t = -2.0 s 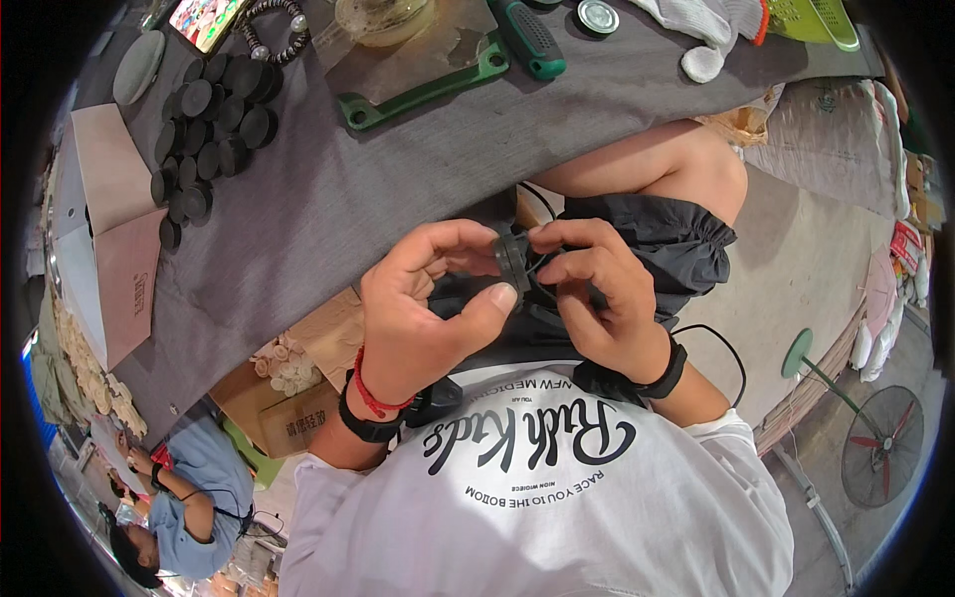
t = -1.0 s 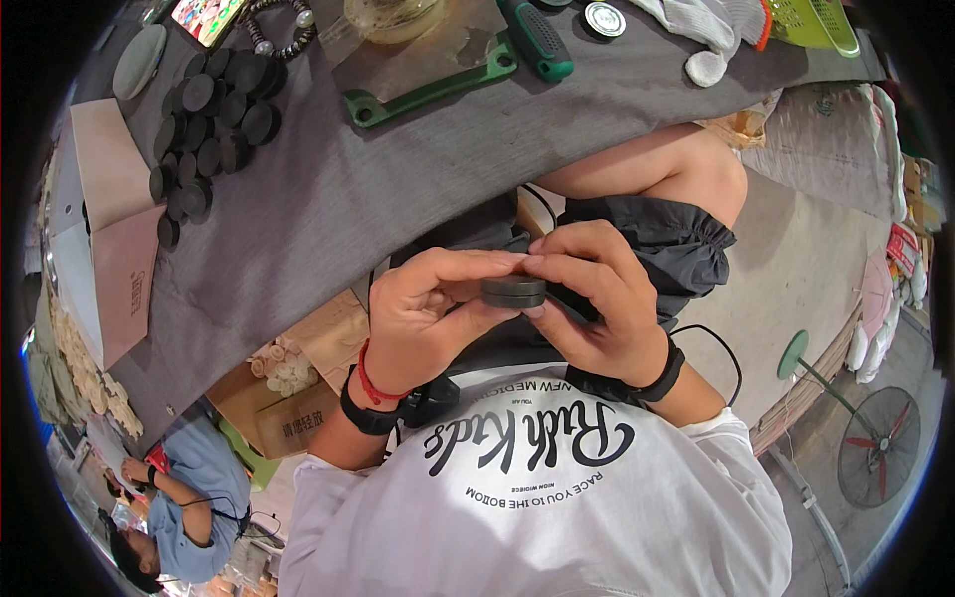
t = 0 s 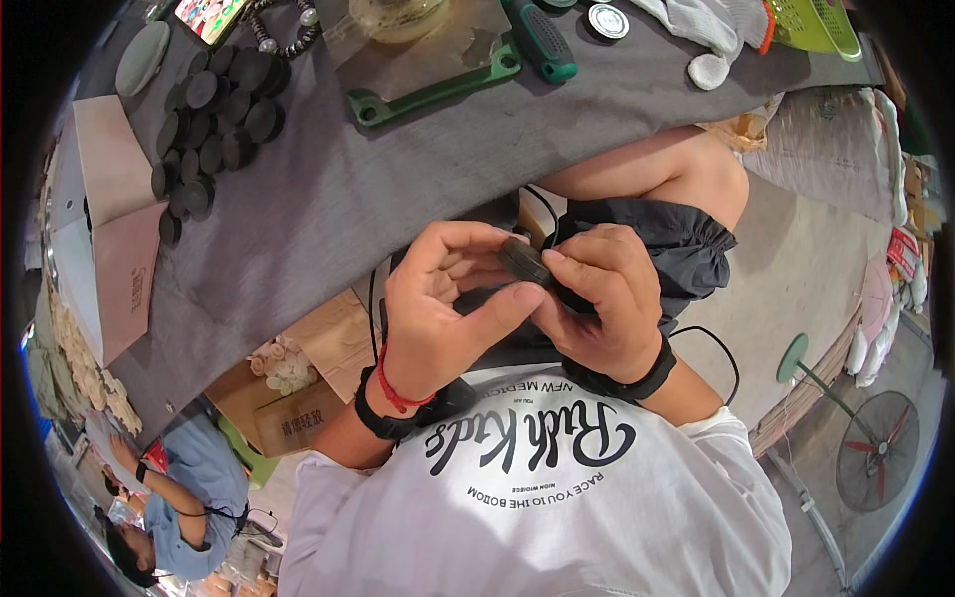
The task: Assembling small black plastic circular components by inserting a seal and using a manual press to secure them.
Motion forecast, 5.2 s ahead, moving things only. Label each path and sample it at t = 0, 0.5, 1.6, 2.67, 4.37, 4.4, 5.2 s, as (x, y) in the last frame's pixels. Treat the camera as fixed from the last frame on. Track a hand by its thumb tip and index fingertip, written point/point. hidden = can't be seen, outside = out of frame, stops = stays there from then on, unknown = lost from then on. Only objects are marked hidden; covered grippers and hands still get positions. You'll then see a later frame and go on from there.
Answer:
black round plastic cap: (527, 264) (522, 263) (304, 158) (237, 167) stops
black round plastic cap: (607, 21) (607, 21) (607, 21) (545, 281) (521, 251) (521, 252) (519, 262)
left hand: (530, 298)/(502, 231) (509, 300)/(503, 235) (294, 195)/(298, 148) (526, 310)/(535, 254) (518, 282)/(498, 224) (517, 283)/(497, 223) (504, 288)/(495, 223)
right hand: (533, 285)/(551, 262) (591, 287)/(574, 292) (603, 170)/(590, 108) (549, 308)/(541, 247) (529, 283)/(551, 258) (531, 287)/(550, 261) (543, 312)/(563, 301)

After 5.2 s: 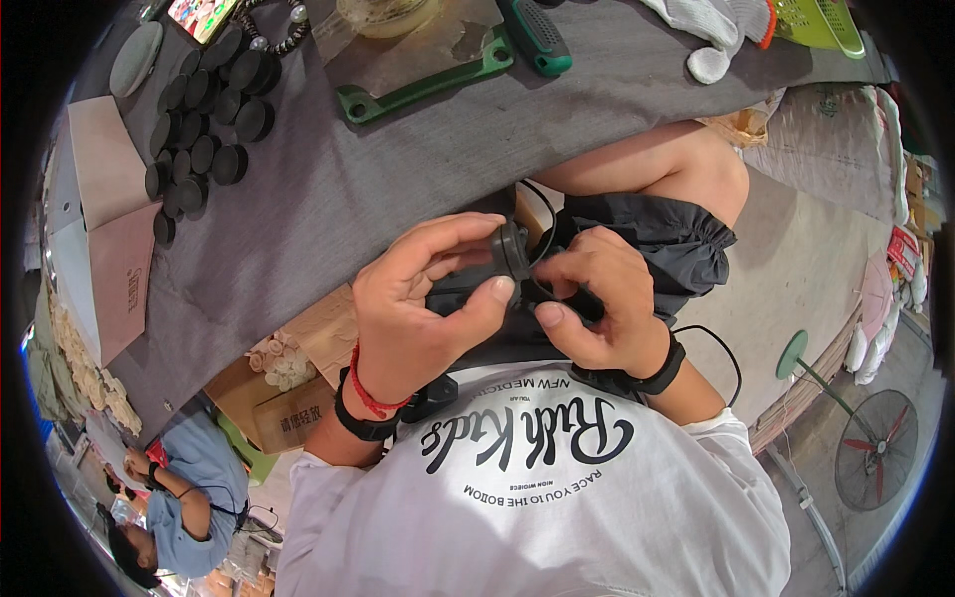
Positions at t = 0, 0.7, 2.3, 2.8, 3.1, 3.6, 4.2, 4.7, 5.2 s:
black round plastic cap: (512, 260) (504, 244) outside outside outside outside stops
left hand: (498, 286)/(488, 220) (480, 258)/(480, 206) (438, 19)/outside (432, 10)/outside (413, 12)/outside (397, 17)/outside (398, 27)/outside (390, 17)/outside (402, 25)/outside
right hand: (537, 310)/(559, 299) (503, 273)/(515, 225) unknown

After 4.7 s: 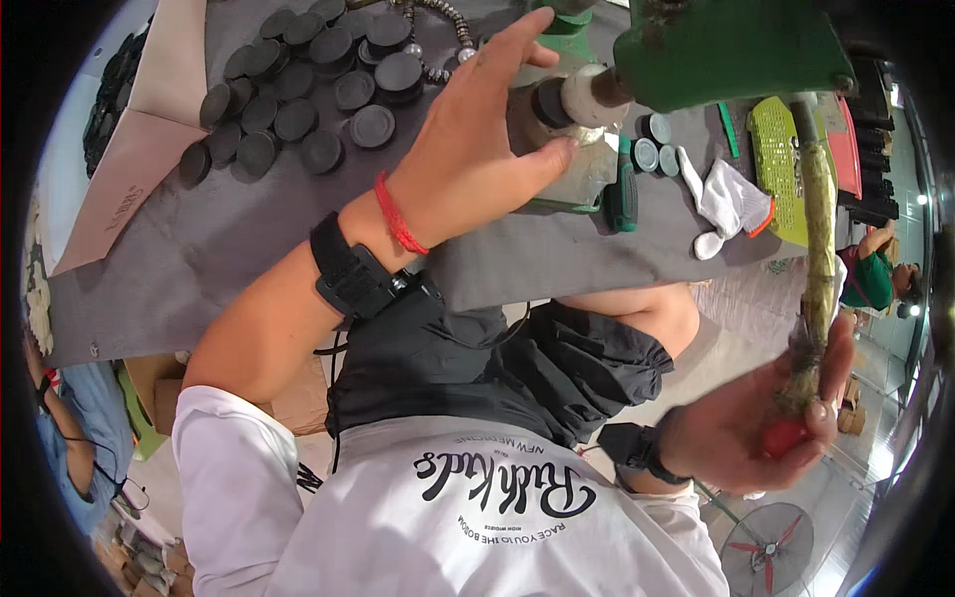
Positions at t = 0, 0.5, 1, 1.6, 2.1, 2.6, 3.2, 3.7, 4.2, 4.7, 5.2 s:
black round plastic cap: (549, 103) (551, 108) (557, 109) (534, 336) (555, 365) (554, 384) (539, 373) (538, 358) hidden hidden hidden
black round plastic cap: (668, 160) (668, 160) (668, 160) (668, 160) (668, 160) (668, 160) (668, 160) (668, 160) (668, 160) (595, 323) (560, 356)
press lever with red knob: (819, 261) (786, 255) (784, 253) hidden hidden hidden hidden hidden hidden hidden hidden
left hand: (552, 132)/(548, 22) (559, 147)/(563, 39) (561, 150)/(554, 40) (531, 345)/(532, 253) (548, 387)/(543, 340) (542, 403)/(547, 356) (536, 399)/(546, 349) (517, 372)/(527, 323) (393, 203)/(428, 166) (521, 342)/(526, 296) (549, 381)/(553, 322)
right hand: (803, 445)/(807, 391) (771, 430)/(781, 386) (755, 430)/(768, 380) (559, 365)/(603, 320) (543, 385)/(578, 373) (569, 396)/(577, 403) (554, 399)/(554, 397) (551, 390)/(550, 380) (656, 196)/(676, 169) (592, 346)/(613, 279) (568, 377)/(569, 350)

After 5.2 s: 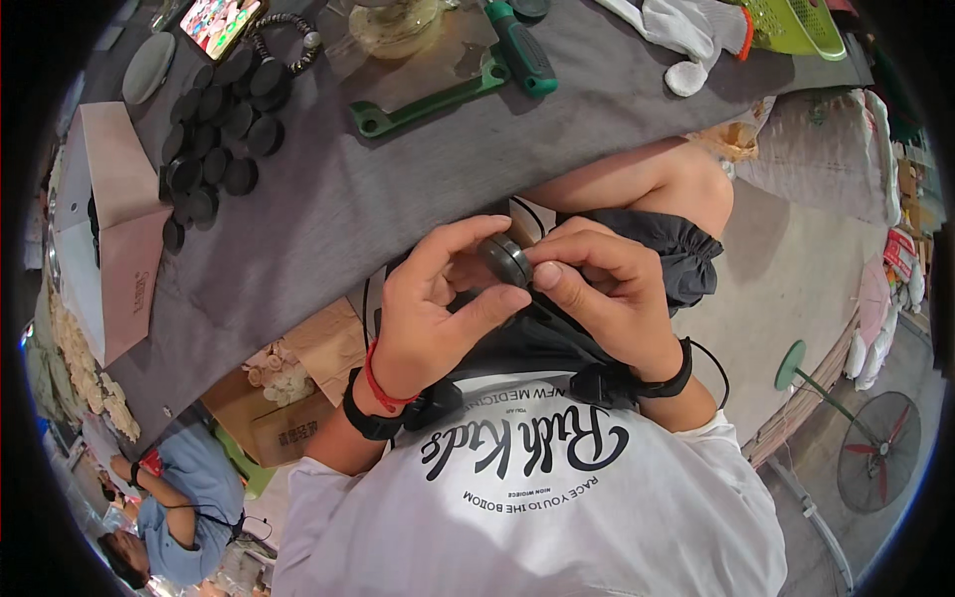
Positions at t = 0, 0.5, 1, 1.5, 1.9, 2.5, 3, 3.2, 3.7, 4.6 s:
black round plastic cap: (506, 261) (483, 273) (490, 283) (486, 297) (490, 294) (490, 290) (487, 287) (501, 281) (501, 253) hidden
black round plastic cap: (530, 6) (530, 6) (530, 6) hidden hidden hidden hidden hidden hidden (557, 24)
left hand: (517, 296)/(498, 226) (499, 290)/(499, 241) (488, 319)/(499, 263) (460, 296)/(520, 295) (461, 295)/(519, 291) (472, 295)/(512, 269) (453, 283)/(508, 253) (469, 271)/(505, 247) (512, 285)/(479, 240) (232, 164)/(271, 130)
right hand: (536, 283)/(525, 251) (520, 298)/(506, 249) (500, 305)/(502, 262) (502, 293)/(499, 282) (498, 309)/(499, 277) (493, 313)/(498, 272) (501, 304)/(501, 261) (506, 297)/(515, 261) (512, 272)/(526, 244) (562, 51)/(548, 8)

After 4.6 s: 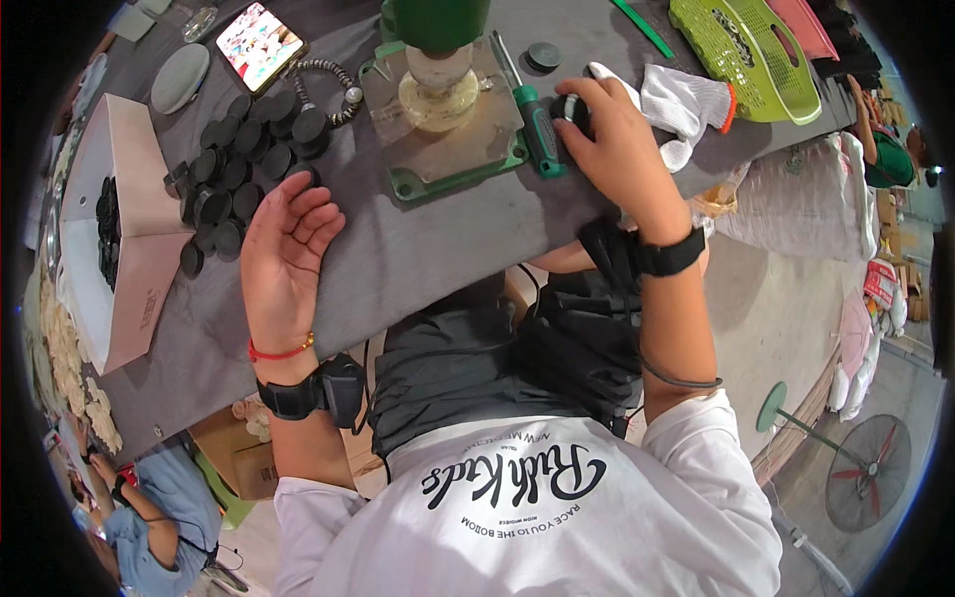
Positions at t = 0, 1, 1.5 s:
black round plastic cap: (569, 110) (534, 333) (526, 328)
left hand: (269, 203)/(305, 177) (523, 359)/(516, 305) (514, 358)/(508, 304)
right hand: (568, 132)/(559, 92) (571, 343)/(551, 329) (567, 340)/(552, 326)

